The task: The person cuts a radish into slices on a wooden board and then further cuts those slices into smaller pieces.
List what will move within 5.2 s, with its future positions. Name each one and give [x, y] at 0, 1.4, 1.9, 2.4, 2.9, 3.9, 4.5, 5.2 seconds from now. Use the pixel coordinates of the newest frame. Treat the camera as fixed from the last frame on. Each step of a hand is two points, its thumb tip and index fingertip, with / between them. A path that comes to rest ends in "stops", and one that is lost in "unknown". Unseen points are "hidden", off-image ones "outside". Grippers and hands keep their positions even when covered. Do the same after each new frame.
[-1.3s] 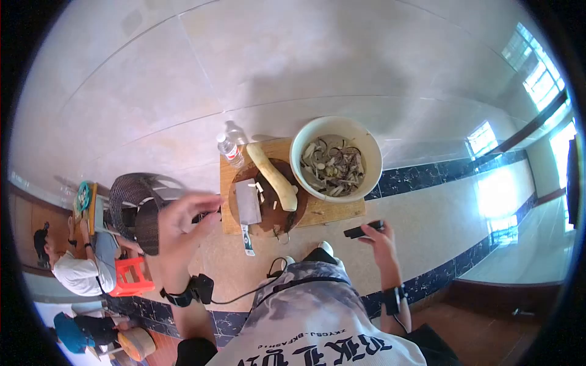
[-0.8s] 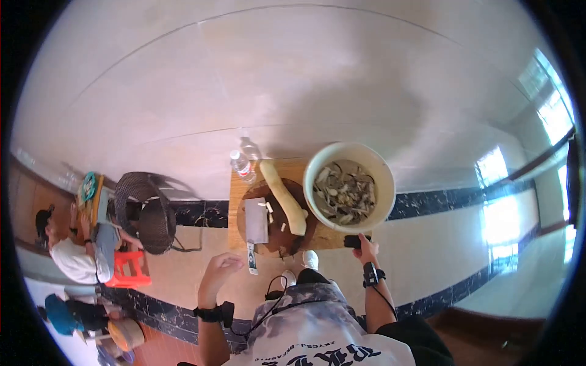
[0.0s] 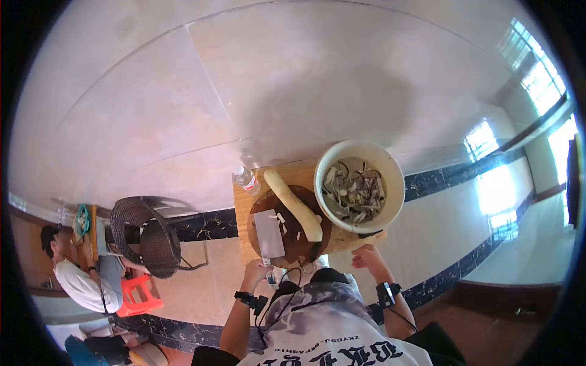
long peeled pale radish: [295, 205] [295, 205] [294, 206] [292, 217] [274, 249] [277, 243] stops
steel cleaver: [269, 239] [310, 243] [326, 238] [334, 230] [308, 237] [305, 241] [328, 237] [340, 232]
left hand: [273, 269]/[269, 271] [277, 223]/[278, 215] [300, 218]/[310, 210] [304, 224]/[311, 206] [289, 253]/[289, 238] [287, 214]/[285, 215] [288, 228]/[286, 223] [306, 217]/[305, 211]
right hand: [355, 252]/[355, 254] [318, 269]/[322, 273] [336, 268]/[342, 272] [343, 264]/[347, 268] [323, 264]/[332, 262] [325, 266]/[331, 259] [340, 267]/[347, 264] [345, 266]/[352, 264]

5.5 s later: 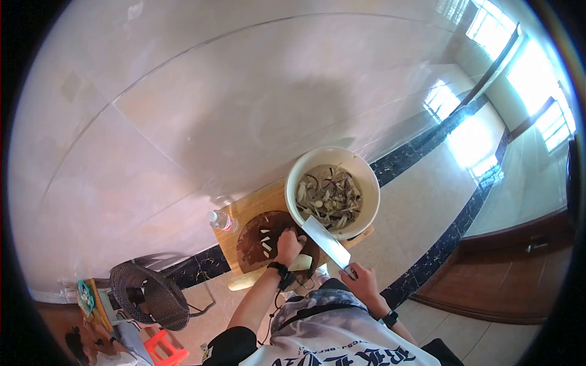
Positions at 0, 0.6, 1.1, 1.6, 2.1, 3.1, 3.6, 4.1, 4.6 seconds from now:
steel cleaver: [328, 243] [328, 244] [333, 238] [327, 252] [296, 254] [300, 249] [301, 248] [294, 251] [294, 251]
small radish end piece: [302, 239] [297, 235] [318, 204] [319, 211] stops
left hand: [303, 238]/[296, 234] [296, 234]/[291, 230] [319, 204]/[315, 202] [289, 276]/[287, 258] [278, 275]/[279, 258] [275, 272]/[276, 250] [289, 264]/[292, 252] stops
right hand: [341, 273]/[349, 271] [342, 275]/[349, 272] [343, 272]/[350, 270] [334, 274]/[343, 267] [312, 280]/[313, 270] [309, 276]/[312, 272] [308, 278]/[310, 267] [301, 282]/[305, 269] [301, 282]/[305, 269]

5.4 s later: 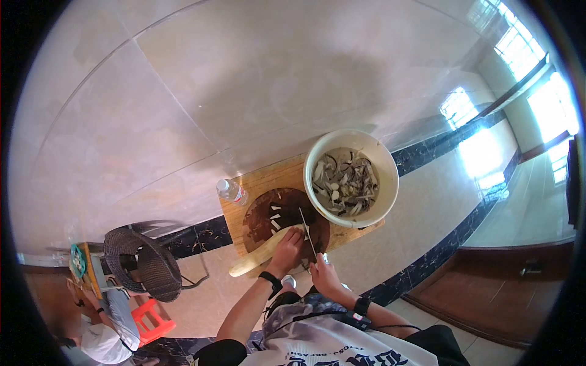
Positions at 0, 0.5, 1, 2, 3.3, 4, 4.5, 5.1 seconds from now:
left hand: [301, 247]/[305, 234] [300, 247]/[302, 234] [298, 248]/[301, 241] [298, 246]/[300, 239] [297, 249]/[299, 241] [297, 248]/[300, 239] [294, 249]/[297, 242] [295, 250]/[297, 246]
right hand: [311, 264]/[316, 260] [310, 263]/[315, 257] [309, 255]/[314, 247] [315, 258]/[320, 257] [310, 269]/[315, 261] [306, 271]/[312, 264] [305, 260]/[309, 252] [306, 257]/[309, 250]

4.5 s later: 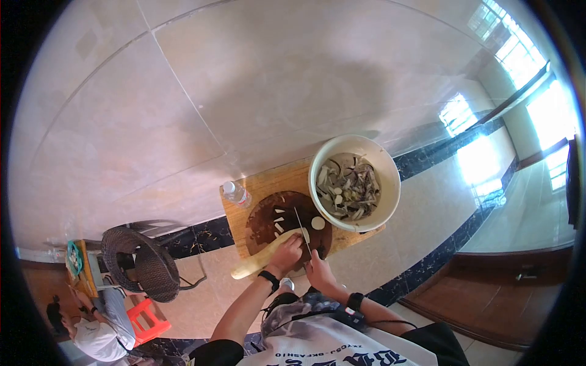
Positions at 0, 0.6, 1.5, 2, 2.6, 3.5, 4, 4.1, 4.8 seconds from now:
right hand: [308, 264]/[312, 256] [309, 260]/[312, 253] [312, 264]/[317, 261] [308, 270]/[312, 263] [305, 270]/[310, 262] [304, 256]/[308, 251] [308, 261]/[315, 259] [307, 263]/[314, 261] [300, 272]/[306, 266]

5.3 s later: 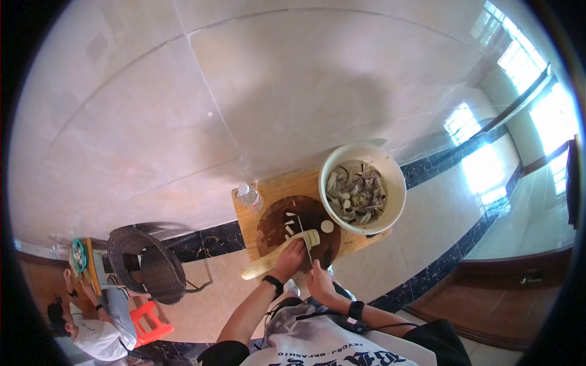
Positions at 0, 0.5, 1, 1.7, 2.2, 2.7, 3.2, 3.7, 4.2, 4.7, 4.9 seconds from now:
steel cleaver: [305, 240] [304, 235] [305, 235] [303, 226] [307, 232] [303, 231] [302, 239] [303, 237] [304, 233] stops
right hand: [308, 273]/[314, 267] [307, 270]/[314, 258] [308, 266]/[314, 257] [310, 260]/[314, 254] [311, 261]/[316, 258] [308, 267]/[315, 264] [306, 274]/[311, 268] [307, 271]/[311, 263] [306, 265]/[311, 258] [301, 260]/[306, 255] [301, 259]/[306, 255]

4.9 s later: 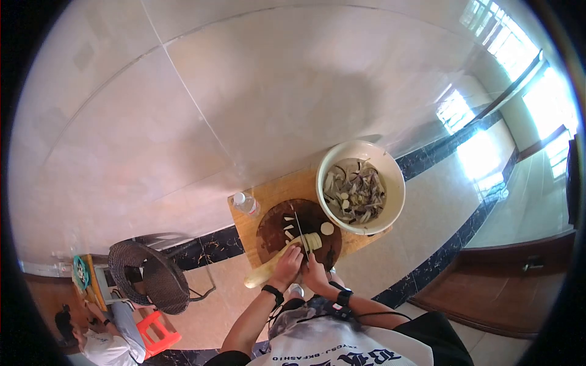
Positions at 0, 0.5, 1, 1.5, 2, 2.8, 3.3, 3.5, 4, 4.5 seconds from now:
steel cleaver: [301, 234] [305, 236] [307, 243] [306, 250] stops
left hand: [300, 260]/[300, 255] [297, 262]/[298, 251] [298, 266]/[301, 253] [300, 266]/[302, 253] [299, 267]/[300, 257] [300, 266]/[301, 258] [298, 266]/[297, 262] [298, 267]/[297, 265] [293, 265]/[294, 256] [293, 274]/[294, 260]
right hand: [303, 264]/[308, 259] [307, 268]/[312, 263] [310, 275]/[317, 272] [311, 283]/[316, 277] [304, 285]/[309, 281] [306, 287]/[311, 278] [306, 280]/[309, 272] [305, 280]/[309, 272] [306, 278]/[311, 271] [310, 282]/[315, 277]

